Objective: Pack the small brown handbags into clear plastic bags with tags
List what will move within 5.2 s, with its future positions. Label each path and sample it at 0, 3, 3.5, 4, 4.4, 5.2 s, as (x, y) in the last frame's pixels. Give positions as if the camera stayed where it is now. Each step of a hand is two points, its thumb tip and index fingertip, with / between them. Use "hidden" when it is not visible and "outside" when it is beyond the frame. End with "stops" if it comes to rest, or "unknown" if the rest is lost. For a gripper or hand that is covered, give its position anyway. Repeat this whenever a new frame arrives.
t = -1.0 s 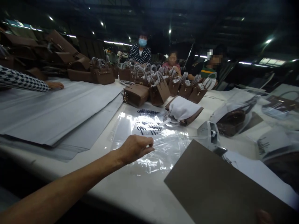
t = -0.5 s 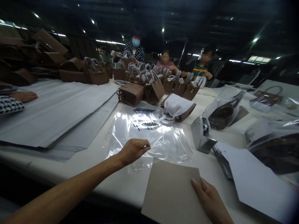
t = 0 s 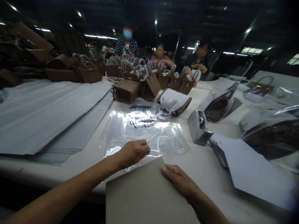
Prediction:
tan cardboard sheet: (145, 199) (143, 116) stops
clear printed plastic bag: (144, 133) (141, 126) stops
brown handbag in white wrap: (174, 103) (171, 93) (163, 117) (147, 166) (150, 168) (153, 162)
right hand: (163, 167)/(156, 175) (171, 86)/(175, 88) unknown

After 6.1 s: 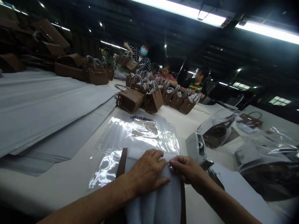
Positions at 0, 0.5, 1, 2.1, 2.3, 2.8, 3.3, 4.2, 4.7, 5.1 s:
left hand: (168, 183)/(167, 166) (169, 178)/(165, 166) (168, 177)/(168, 163) (168, 179)/(175, 171) (168, 179)/(176, 171) (168, 181)/(171, 166) (169, 180)/(171, 169) (167, 179)/(171, 169) (165, 175)/(171, 168) (165, 175)/(171, 168)
right hand: (171, 157)/(175, 164) (179, 156)/(181, 164) (169, 156)/(173, 161) (192, 178)/(192, 181) (183, 171)/(181, 166) (183, 162)/(182, 164) (169, 154)/(169, 151) (202, 152)/(199, 152) (264, 200)/(258, 199) (209, 152)/(210, 154)

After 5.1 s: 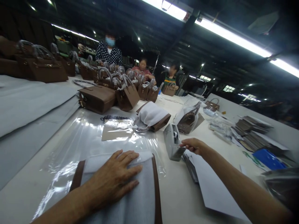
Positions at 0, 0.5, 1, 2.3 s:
left hand: (135, 180)/(142, 170) (135, 180)/(142, 170) (135, 188)/(139, 167) (138, 189)/(145, 173)
right hand: (181, 141)/(182, 142) (183, 153)/(184, 157) (171, 156)/(173, 161) (161, 168)/(161, 170)

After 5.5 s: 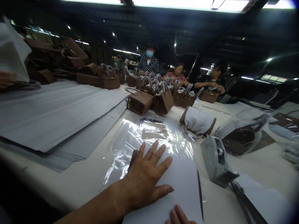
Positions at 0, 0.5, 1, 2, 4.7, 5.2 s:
white card sheet: (168, 193) (171, 172) (170, 173) (166, 175) stops
left hand: (171, 187)/(171, 160) (157, 180)/(164, 168) unknown

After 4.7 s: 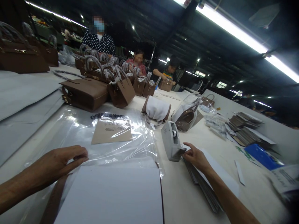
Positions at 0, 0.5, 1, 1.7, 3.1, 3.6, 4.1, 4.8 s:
tan cardboard sheet: (112, 131) (112, 131) (112, 131) hidden (105, 128) (108, 130) (107, 129) (111, 125)
clear printed plastic bag: hidden hidden hidden (110, 141) (104, 146) (109, 146) (106, 146) (109, 142)
right hand: (184, 155)/(184, 145) (195, 152)/(189, 152) (221, 206)/(213, 195) (124, 139)/(126, 144) (148, 146)/(150, 143) (151, 143)/(152, 142) (148, 149)/(161, 132) (125, 151)/(132, 126)

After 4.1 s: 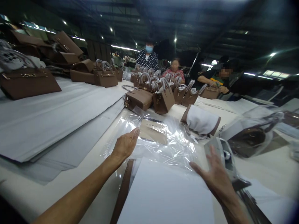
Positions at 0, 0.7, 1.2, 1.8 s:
tan cardboard sheet: (153, 131) (156, 128) (157, 129) (159, 129)
left hand: (138, 131)/(138, 128) (148, 131)/(146, 133) (143, 138)/(146, 135) (141, 143)/(145, 138)
right hand: (194, 161)/(210, 147) (170, 155)/(176, 133) (201, 156)/(201, 157) (200, 159)/(204, 160)

